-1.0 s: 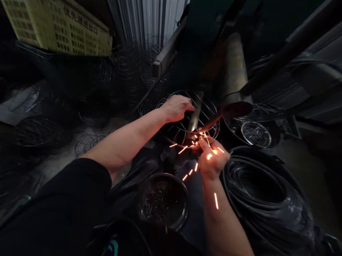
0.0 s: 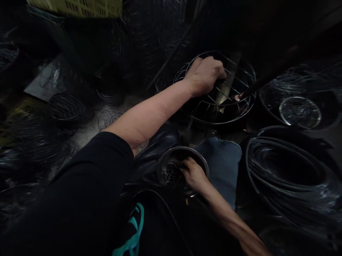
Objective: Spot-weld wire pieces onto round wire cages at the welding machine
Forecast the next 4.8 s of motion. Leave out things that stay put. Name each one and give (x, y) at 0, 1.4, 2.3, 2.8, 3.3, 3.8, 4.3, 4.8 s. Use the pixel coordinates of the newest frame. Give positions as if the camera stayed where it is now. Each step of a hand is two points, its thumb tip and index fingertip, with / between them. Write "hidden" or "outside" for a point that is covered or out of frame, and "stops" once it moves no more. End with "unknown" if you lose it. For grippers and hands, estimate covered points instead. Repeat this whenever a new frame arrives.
round wire cage: hidden (219, 84) (221, 81) (217, 87) (218, 89) (220, 90) (231, 106) (233, 100)
right hand: (182, 169)/(178, 167) (231, 107)/(230, 108) (233, 106)/(233, 106) (229, 108)/(229, 109) (228, 110)/(232, 109) (232, 117)/(238, 112) (241, 135)/(243, 131) (260, 96)/(263, 92)

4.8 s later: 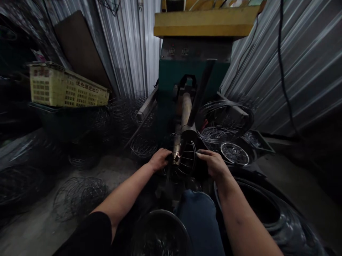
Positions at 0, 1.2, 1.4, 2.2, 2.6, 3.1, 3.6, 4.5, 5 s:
round wire cage: (185, 156) (172, 164) (174, 164) (176, 153) (177, 156) (176, 165) (175, 167) (177, 165) (179, 166)
left hand: (167, 161)/(173, 156) (168, 172)/(167, 153) (166, 172)/(168, 159) (170, 164)/(170, 151) (169, 166)/(169, 153) (170, 174)/(168, 162) (167, 173)/(169, 165) (169, 173)/(173, 166) (171, 175)/(174, 167)
right hand: (194, 155)/(196, 151) (200, 182)/(201, 176) (205, 203)/(206, 196) (196, 210)/(197, 207) (195, 211)/(197, 207) (195, 182)/(196, 177) (193, 191)/(193, 188) (193, 191)/(194, 187) (198, 191)/(200, 189)

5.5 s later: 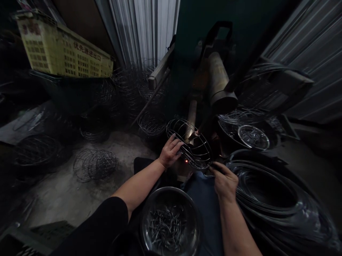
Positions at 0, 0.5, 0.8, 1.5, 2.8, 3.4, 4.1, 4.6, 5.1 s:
left hand: (180, 151)/(183, 144) (182, 151)/(184, 143) (182, 155)/(184, 144) (184, 156)/(183, 142) (188, 158)/(182, 143) unknown
right hand: (210, 166)/(212, 163) (211, 165)/(213, 164) (213, 169)/(215, 166) (212, 158)/(214, 156) (202, 143)/(207, 140) (204, 144)/(207, 142) (199, 137)/(202, 137) (208, 157)/(210, 155) (206, 151)/(208, 148)

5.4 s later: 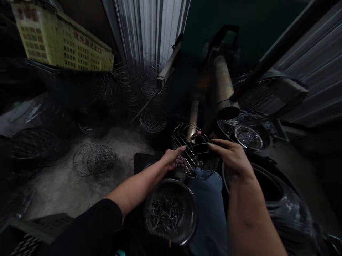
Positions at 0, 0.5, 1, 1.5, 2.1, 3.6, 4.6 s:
round wire cage: (194, 149) (194, 151) (191, 146) (190, 143) (191, 141) (194, 144) (194, 142)
left hand: (184, 147)/(184, 154) (186, 163)/(188, 149) (184, 157)/(187, 148) (186, 158)/(191, 150) (186, 157)/(188, 144) (191, 157)/(185, 142) (188, 150)/(185, 144)
right hand: (208, 146)/(208, 142) (212, 168)/(214, 164) (210, 158)/(210, 158) (213, 153)/(214, 151) (210, 147)/(212, 145) (218, 154)/(219, 150) (212, 143)/(213, 141)

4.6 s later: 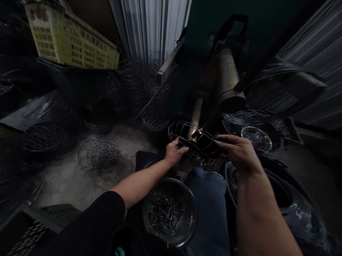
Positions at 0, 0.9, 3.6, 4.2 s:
round wire cage: (194, 141) (194, 141) (80, 188) hidden
left hand: (189, 148)/(186, 142) (187, 148)/(184, 144) (50, 178)/(56, 176) (172, 174)/(169, 162)
right hand: (212, 142)/(215, 139) (204, 136)/(207, 135) (158, 201)/(161, 188) (284, 226)/(304, 223)

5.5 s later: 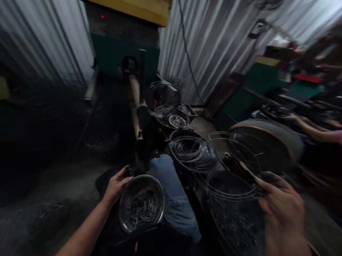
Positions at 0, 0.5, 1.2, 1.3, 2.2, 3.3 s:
round wire cage: (231, 165) (128, 156) (139, 149) (137, 148) (139, 136) (137, 136)
left hand: (132, 178)/(129, 166) (113, 170)/(104, 157) (118, 148)/(115, 146) (117, 149)/(113, 145) (122, 141)/(116, 136) (121, 140)/(113, 135)
right hand: (244, 173)/(253, 171) (147, 155)/(146, 154) (150, 137)/(153, 138) (148, 136)/(152, 137) (158, 139)/(158, 136) (150, 159)/(149, 156)

